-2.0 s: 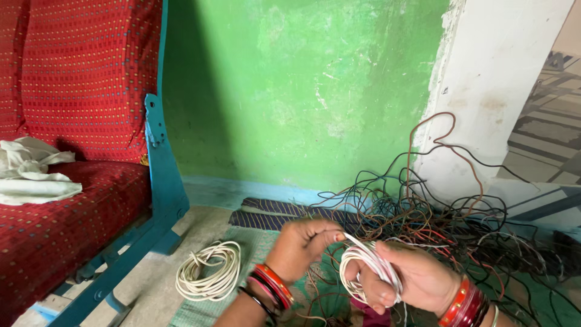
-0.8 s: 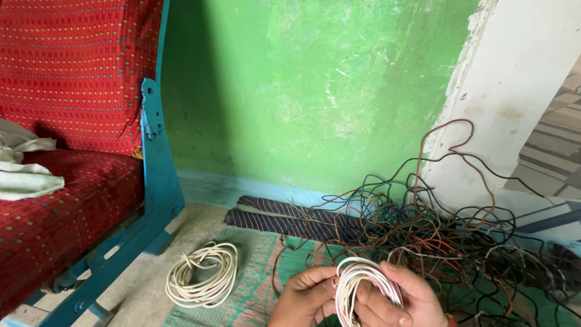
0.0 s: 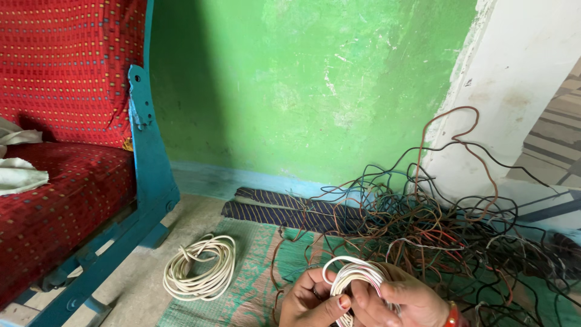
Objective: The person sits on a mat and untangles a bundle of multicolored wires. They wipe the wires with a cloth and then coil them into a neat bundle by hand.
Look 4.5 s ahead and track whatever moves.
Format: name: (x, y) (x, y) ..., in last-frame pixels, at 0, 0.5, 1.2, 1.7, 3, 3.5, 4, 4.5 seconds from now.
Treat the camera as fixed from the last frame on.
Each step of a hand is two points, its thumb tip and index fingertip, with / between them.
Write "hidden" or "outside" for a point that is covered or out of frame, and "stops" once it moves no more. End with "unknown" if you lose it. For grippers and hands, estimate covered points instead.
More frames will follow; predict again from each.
small white cable coil: (360, 287) (349, 288) (341, 252) (357, 253) (344, 258) (347, 258) (360, 251) (349, 259)
left hand: (342, 300)/(338, 276) (341, 289)/(329, 268) (341, 248)/(338, 247) (360, 289)/(336, 216) (339, 263)/(327, 233) (341, 258)/(321, 210) (349, 254)/(346, 248) (295, 226)/(299, 227)
right hand: (387, 285)/(366, 301) (346, 308)/(338, 294) (352, 250)/(350, 228) (360, 240)/(359, 236) (344, 248)/(344, 241) (346, 248)/(338, 244) (356, 247)/(356, 229) (351, 254)/(347, 232)

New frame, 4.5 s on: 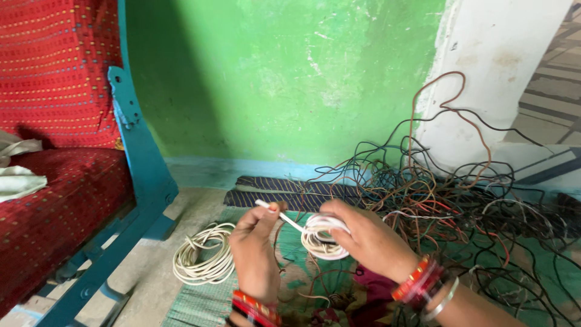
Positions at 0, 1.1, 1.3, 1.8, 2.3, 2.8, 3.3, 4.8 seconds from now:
small white cable coil: (326, 236) (327, 237) (324, 236) (329, 231) (326, 230) (302, 238) (286, 237) (207, 243)
left hand: (272, 210)/(277, 211) (291, 223)/(310, 220) (316, 231)/(314, 221) (341, 245)/(314, 205) (299, 219)/(310, 207) (272, 231)/(283, 223) (257, 238)/(266, 225) (186, 274)/(200, 267)
right hand: (328, 231)/(323, 211) (324, 226)/(325, 212) (329, 225)/(326, 205) (329, 219)/(333, 212) (327, 218)/(330, 208) (306, 238)/(308, 206) (285, 235)/(282, 228) (245, 231)/(252, 231)

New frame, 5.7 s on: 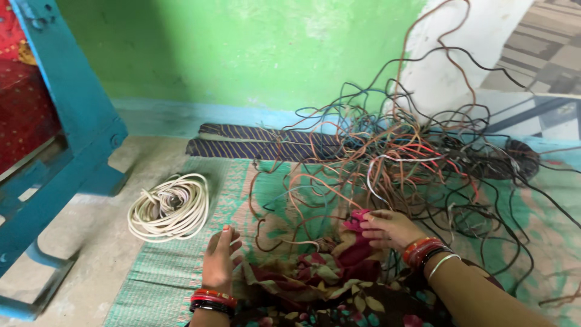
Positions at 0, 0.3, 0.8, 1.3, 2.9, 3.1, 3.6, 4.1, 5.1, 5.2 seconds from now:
twisted white, red and blue wire: (395, 159) (395, 159) (395, 159) (395, 159) (398, 161) (393, 167) (377, 169) (288, 115) (254, 176) (225, 179)
pink patterned cloth: (345, 254) (368, 254) (384, 258) (365, 258) (323, 241) stops
left hand: (225, 229)/(234, 231) (265, 246)/(258, 243) (291, 275)/(280, 236) (284, 258)/(281, 252) (250, 238)/(247, 235) (249, 233)/(247, 232) (314, 203)/(320, 198) (135, 123)/(168, 140) (299, 193)/(298, 180) (265, 183)/(265, 174)
right hand: (370, 218)/(365, 217) (384, 225)/(376, 219) (364, 248)/(364, 227) (350, 281)/(348, 235) (386, 210)/(393, 192) (379, 216)/(377, 211) (335, 226)/(339, 198) (396, 146)/(404, 135) (325, 179)/(331, 167) (341, 166)/(347, 159)

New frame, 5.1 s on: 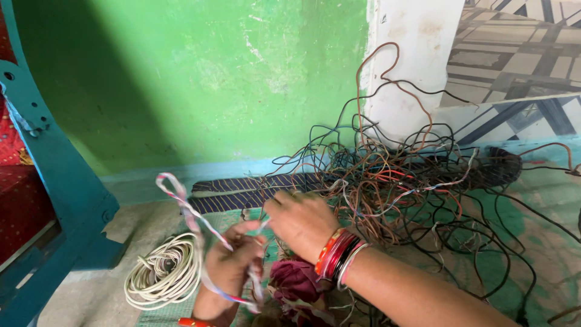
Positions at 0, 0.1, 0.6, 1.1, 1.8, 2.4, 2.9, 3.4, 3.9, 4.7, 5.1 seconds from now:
twisted white, red and blue wire: (213, 232) (187, 239) (185, 222) (276, 235) (262, 193) (236, 167) (131, 202) (126, 247) (278, 197) (275, 209) (219, 261)
left hand: (253, 242)/(254, 229) (220, 238)/(220, 228) (184, 235)/(178, 229) (300, 232)/(300, 213) (202, 205)/(201, 198) (297, 183)/(299, 163) (151, 194)/(171, 192) (165, 212)/(180, 210) (232, 220)/(241, 209) (290, 208)/(290, 194) (228, 254)/(237, 248)
right hand: (277, 225)/(280, 213) (295, 208)/(300, 201) (341, 198)/(353, 197) (301, 216)/(307, 211) (409, 181)/(409, 174) (248, 198)/(249, 192) (302, 238)/(298, 212) (326, 274)/(324, 267) (380, 102)/(365, 105) (327, 177)/(325, 152) (300, 291)/(294, 258)

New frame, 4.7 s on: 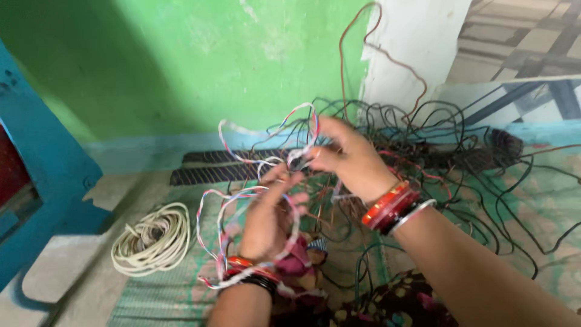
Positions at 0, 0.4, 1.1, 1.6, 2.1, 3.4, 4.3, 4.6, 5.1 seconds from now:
twisted white, red and blue wire: (263, 182) (208, 232) (203, 220) (247, 196) (264, 185) (259, 213) (303, 215) (319, 180) (250, 207)
pink patterned cloth: (300, 259) (277, 263) (300, 248) (366, 236) (390, 185) (330, 245) (328, 262) stops
left hand: (280, 182)/(281, 167) (217, 225)/(227, 220) (214, 243)/(232, 243) (297, 195)/(299, 193) (320, 201)/(319, 197) (239, 214)/(235, 211) (377, 230)/(369, 229) (275, 184)/(284, 187) (162, 210)/(169, 214)
right hand: (320, 151)/(320, 124) (287, 265)/(284, 233) (318, 243)/(305, 212) (367, 214)/(346, 200) (379, 183)/(366, 172) (350, 234)/(353, 227) (404, 223)/(401, 212) (426, 222)/(424, 211) (403, 213)/(406, 203)

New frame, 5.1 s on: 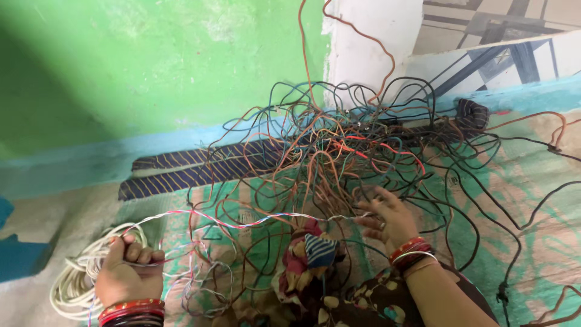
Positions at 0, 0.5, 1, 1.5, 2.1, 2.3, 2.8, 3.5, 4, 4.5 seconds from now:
twisted white, red and blue wire: (218, 223) (282, 197) (283, 212) (182, 271) (129, 308) (122, 307) (105, 303) (166, 237) (174, 268) (277, 253)
pink patterned cloth: (307, 259) (307, 259) (307, 259) (307, 259) (309, 269) (307, 230) (234, 263) (398, 154) (277, 169) (287, 150)
left hand: (114, 241)/(123, 246) (240, 204)/(214, 190) (295, 220)/(289, 221) (133, 242)/(148, 252) (197, 245)/(210, 251) (204, 246)/(218, 253) (205, 241)/(216, 247) (108, 215)/(127, 216) (278, 222)/(279, 213) (249, 162)/(239, 148)
right hand: (378, 204)/(379, 192) (351, 218)/(361, 186) (350, 215)/(357, 190) (349, 218)/(368, 184) (311, 276)/(305, 264) (313, 228)/(305, 210) (236, 248)/(224, 214) (395, 153)/(388, 158) (289, 162)/(282, 158) (305, 143)/(292, 122)

